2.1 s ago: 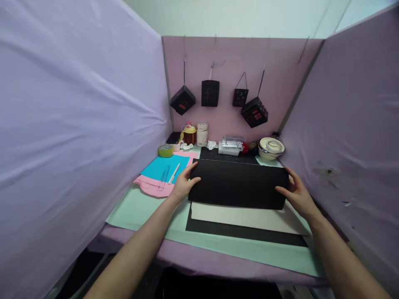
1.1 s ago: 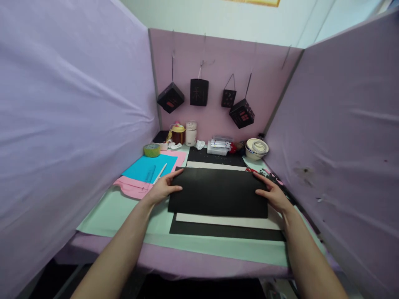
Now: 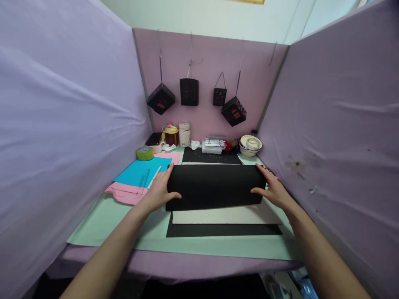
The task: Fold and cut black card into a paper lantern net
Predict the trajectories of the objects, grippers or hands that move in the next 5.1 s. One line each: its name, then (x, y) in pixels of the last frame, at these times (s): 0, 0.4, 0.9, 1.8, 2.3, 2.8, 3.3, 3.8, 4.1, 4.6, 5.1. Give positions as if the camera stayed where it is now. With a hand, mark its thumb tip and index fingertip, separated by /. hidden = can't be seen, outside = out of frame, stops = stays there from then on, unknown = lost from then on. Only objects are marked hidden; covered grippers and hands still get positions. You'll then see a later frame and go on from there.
black card sheet: (216, 186) (216, 180) (216, 181) (217, 189) (215, 191) (214, 195) (214, 198) (215, 197) (214, 196) (211, 199) (210, 201)
left hand: (181, 193)/(174, 162) (177, 185)/(174, 169) (181, 192)/(180, 177) (195, 201)/(197, 173) (201, 202)/(203, 179) (199, 204)/(199, 190) (197, 205)/(197, 198) (189, 209)/(195, 185) (186, 207)/(192, 190) (186, 207)/(188, 197) (184, 208)/(188, 202)
right hand: (251, 187)/(257, 164) (251, 187)/(253, 168) (247, 188)/(250, 161) (236, 199)/(231, 179) (223, 206)/(222, 176) (218, 203)/(219, 187) (219, 203)/(224, 197) (220, 204)/(222, 194) (217, 207)/(214, 184) (208, 205)/(207, 192) (209, 206)/(210, 198)

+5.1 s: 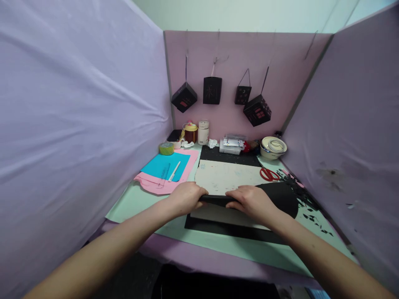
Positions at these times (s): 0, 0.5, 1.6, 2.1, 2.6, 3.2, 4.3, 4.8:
black card sheet: (229, 200) (228, 201) (231, 200) (234, 201) (234, 204) (234, 207) (236, 207) (242, 211)
left hand: (203, 203)/(207, 198) (204, 205)/(205, 203) (203, 211)/(207, 180) (202, 209)/(204, 192) (203, 211)/(204, 201) (202, 210)/(207, 204) (202, 213)/(209, 208) (201, 212)/(205, 202)
right hand: (227, 204)/(228, 197) (228, 204)/(231, 204) (218, 200)/(219, 199) (211, 202)/(211, 197) (212, 202)/(213, 201) (212, 206)/(213, 207) (206, 209)/(205, 210) (207, 208)/(207, 210)

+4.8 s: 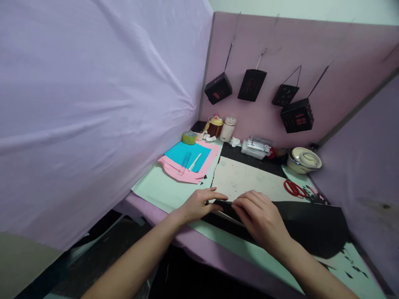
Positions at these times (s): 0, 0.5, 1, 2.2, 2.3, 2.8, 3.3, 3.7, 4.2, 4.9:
black card sheet: (274, 219) (282, 221) (283, 221) (251, 197) (254, 197) (265, 196) (266, 197) (265, 196) (262, 196) (261, 197)
left hand: (224, 208)/(229, 199) (221, 203)/(233, 206) (220, 195)/(221, 198) unknown
right hand: (236, 206)/(234, 208) (228, 214)/(224, 207) (234, 218)/(228, 214) (305, 234)/(297, 232) (305, 234)/(300, 237) (307, 230)/(298, 225) (313, 239)/(307, 230) (313, 230)/(310, 232) (305, 219)/(312, 234) (303, 230)/(301, 217)

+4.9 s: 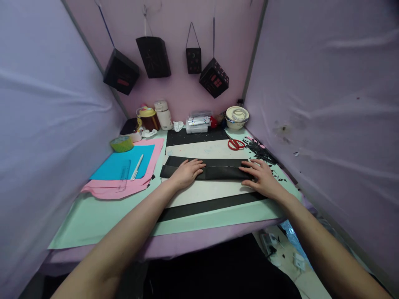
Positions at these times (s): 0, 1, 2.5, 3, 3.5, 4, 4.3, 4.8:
black card sheet: (208, 169) (203, 180) (198, 180) (198, 185) (203, 188) (203, 189) stops
left hand: (203, 171)/(206, 165) (193, 184)/(202, 173) (211, 182)/(210, 183) (222, 187)/(224, 186) (221, 191)/(226, 190) (236, 190)/(234, 190) (232, 191)/(233, 192) (240, 195)/(239, 190)
right hand: (243, 179)/(239, 169) (237, 186)/(232, 161) (233, 183)/(239, 182) (237, 193)/(234, 175) (248, 189)/(248, 188) (251, 194)/(250, 183) (255, 191)/(254, 186) (257, 189)/(254, 188)

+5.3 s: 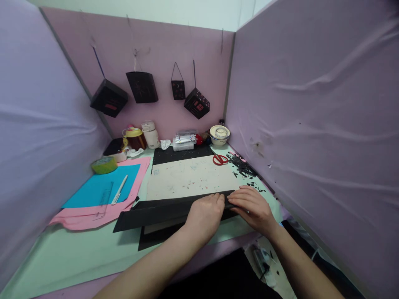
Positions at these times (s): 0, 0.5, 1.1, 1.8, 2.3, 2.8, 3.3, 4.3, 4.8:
black card sheet: (185, 208) (195, 191) (194, 190) (194, 191) (200, 192) (196, 191) (197, 193) (193, 195) (192, 195)
left hand: (218, 206)/(223, 199) (205, 199)/(211, 189) (214, 210)/(208, 193) (211, 219)/(205, 192) unknown
right hand: (233, 209)/(227, 203) (236, 199)/(229, 196) (239, 212)/(236, 199) (217, 221)/(214, 198) (225, 214)/(219, 195) (202, 221)/(196, 192) (195, 227)/(190, 199) (179, 237)/(179, 209) (176, 232)/(175, 211)

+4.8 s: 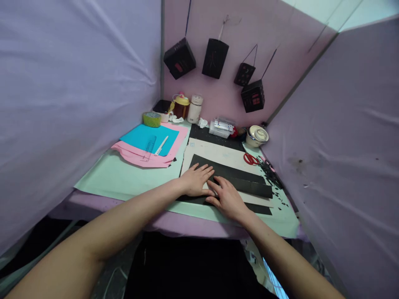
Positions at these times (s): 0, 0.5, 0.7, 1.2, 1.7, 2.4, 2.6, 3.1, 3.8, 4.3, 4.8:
left hand: (215, 194)/(216, 173) (208, 199)/(205, 178) (208, 199)/(205, 177) (202, 199)/(200, 176) (196, 190)/(195, 174) (177, 183)/(188, 164) (177, 183)/(188, 163) (176, 179)/(183, 161) (211, 177)/(214, 164) (214, 193)/(213, 170) (214, 194)/(212, 171)
right hand: (206, 199)/(207, 183) (203, 205)/(207, 182) (202, 207)/(204, 180) (199, 206)/(203, 180) (195, 198)/(198, 179) (188, 193)/(191, 178) (189, 191)/(191, 177) (184, 191)/(186, 176) (183, 199)/(185, 176) (207, 200)/(214, 177) (232, 204)/(238, 184)

